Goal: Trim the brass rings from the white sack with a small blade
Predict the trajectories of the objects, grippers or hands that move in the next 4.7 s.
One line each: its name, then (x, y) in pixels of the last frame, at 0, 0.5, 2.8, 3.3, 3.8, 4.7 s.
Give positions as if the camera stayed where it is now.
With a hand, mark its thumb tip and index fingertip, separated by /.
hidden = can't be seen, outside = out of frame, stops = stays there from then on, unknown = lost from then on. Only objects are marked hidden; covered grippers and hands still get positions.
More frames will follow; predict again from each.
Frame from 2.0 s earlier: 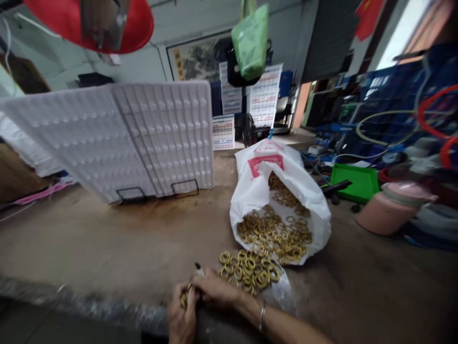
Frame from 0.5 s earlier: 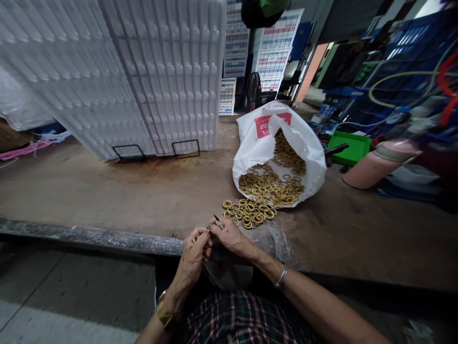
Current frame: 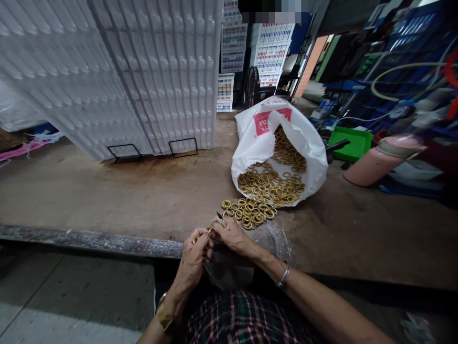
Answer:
small blade with white-wrapped handle: (220, 220) (216, 232) (214, 244) (231, 228) (234, 230) (240, 223)
brass ring: hidden hidden (233, 223) (234, 221) (235, 222) (227, 230)
right hand: (213, 223)/(211, 231) (220, 237)/(212, 236) (223, 246)/(216, 241) (240, 236)/(232, 226) (241, 236)/(233, 228) (231, 226)/(231, 230)

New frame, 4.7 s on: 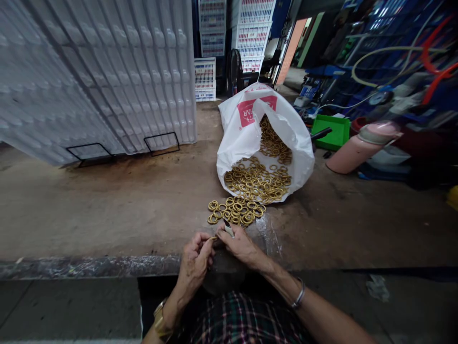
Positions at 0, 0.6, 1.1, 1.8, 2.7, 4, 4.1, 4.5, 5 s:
small blade with white-wrapped handle: (228, 228) (225, 232) (222, 242) (216, 246) (212, 229) (220, 229) stops
brass ring: (214, 239) (213, 244) (211, 243) (209, 243) (196, 251) hidden hidden hidden hidden
brass ring: (213, 219) (213, 219) (213, 219) (213, 219) (211, 219) (206, 233) stops
left hand: (214, 238)/(213, 243) (212, 243)/(214, 251) (210, 245)/(211, 251) (211, 246)/(209, 253) (198, 246)/(201, 250) (205, 235)/(207, 237) (205, 237)/(208, 238) (207, 236)/(207, 242) (204, 236)/(204, 244)
right hand: (218, 233)/(219, 237) (215, 236)/(219, 247) (219, 243)/(215, 248) (219, 247)/(213, 246) (220, 235)/(213, 226) (209, 228)/(209, 229) (208, 229)/(207, 228) (209, 229)/(210, 236) (213, 232)/(207, 233)

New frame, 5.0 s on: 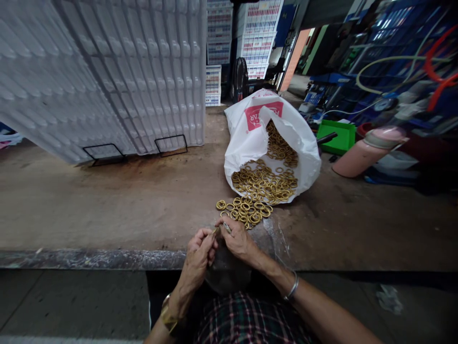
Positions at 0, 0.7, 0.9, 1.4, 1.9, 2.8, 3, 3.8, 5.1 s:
brass ring: (215, 232) (208, 237) (207, 236) (207, 236) (207, 237) (208, 240) (208, 240) (202, 243) hidden
brass ring: (225, 214) (225, 214) (225, 214) (225, 214) (225, 214) (225, 214) (225, 214) (223, 214) (216, 225)
left hand: (214, 232)/(214, 240) (209, 238)/(208, 246) (204, 233)/(208, 241) (206, 233)/(205, 237) (210, 238)/(209, 243) (210, 234)/(210, 243) (209, 235)/(209, 243) (202, 238)/(204, 245) (203, 230)/(203, 230)
right hand: (222, 229)/(215, 230) (221, 231)/(216, 231) (211, 227)/(211, 240) (211, 228)/(212, 237) (211, 227)/(215, 236) (210, 230)/(213, 238) (212, 227)/(214, 237) (231, 224)/(225, 220) (222, 226)/(219, 224)

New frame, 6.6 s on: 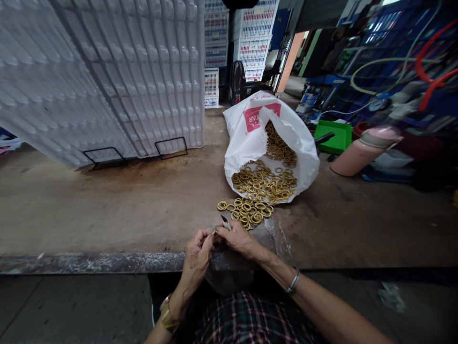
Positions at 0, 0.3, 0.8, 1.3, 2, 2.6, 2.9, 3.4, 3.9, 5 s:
small blade with white-wrapped handle: (226, 224) (225, 222) (225, 226) (225, 232) (218, 209) (216, 209) (210, 213) (217, 212) (220, 214) (221, 229)
brass ring: (214, 234) (214, 235) (214, 234) (213, 235) (200, 259) (195, 250) (196, 250) hidden hidden hidden
brass ring: (222, 205) (222, 205) (222, 205) (222, 205) (220, 203) (217, 210) (215, 213) (212, 219) (214, 222) (217, 227)
left hand: (213, 233)/(215, 241) (213, 233)/(215, 240) (215, 234)/(215, 246) (212, 234)/(212, 243) (202, 237)/(205, 248) (196, 232)/(196, 238) (200, 237)/(198, 237) (204, 224)/(202, 228) (215, 222)/(212, 231) (215, 226)/(210, 234)
right hand: (216, 229)/(219, 237) (216, 228)/(218, 238) (215, 230)/(218, 239) (219, 233)/(218, 240) (225, 213)/(221, 208) (219, 211)/(217, 207) (218, 216)/(212, 211) (214, 215)/(210, 218) (215, 218)/(211, 220) (215, 232)/(209, 220)

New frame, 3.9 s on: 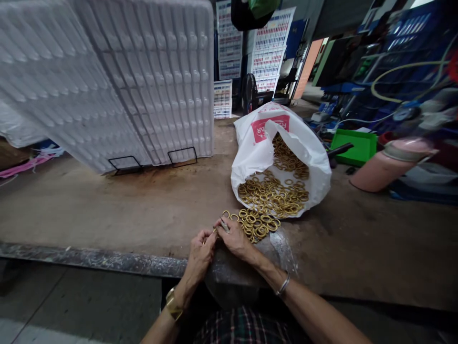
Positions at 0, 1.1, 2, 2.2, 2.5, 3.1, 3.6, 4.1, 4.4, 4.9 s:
small blade with white-wrapped handle: (224, 225) (223, 240) (223, 243) (231, 238) (230, 235) (229, 228) (227, 232) stops
brass ring: (215, 231) (218, 237) (217, 240) (219, 240) (219, 239) (217, 236) (215, 237) stops
right hand: (218, 228)/(214, 229) (217, 242)/(212, 229) (219, 244)/(213, 239) (220, 236)/(218, 241) (220, 234)/(222, 244) (221, 231)/(223, 246) (218, 232)/(219, 242) stops

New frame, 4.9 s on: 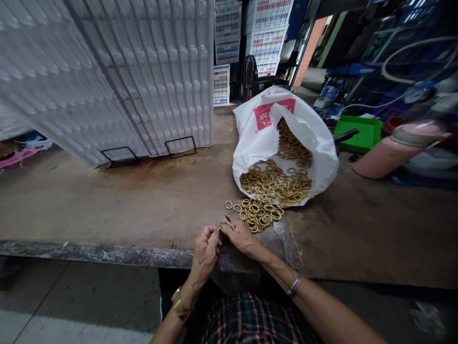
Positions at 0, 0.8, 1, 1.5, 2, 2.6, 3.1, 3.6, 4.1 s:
left hand: (219, 229)/(219, 237) (219, 231)/(215, 235) (217, 233)/(215, 233) (214, 230)/(213, 230) (216, 227)/(214, 233) (215, 228)/(215, 231) (219, 229)/(220, 236) stops
right hand: (221, 224)/(226, 234) (222, 228)/(218, 232) (222, 226)/(216, 223) (218, 230)/(216, 237) (219, 225)/(223, 239) (219, 226)/(219, 235) stops

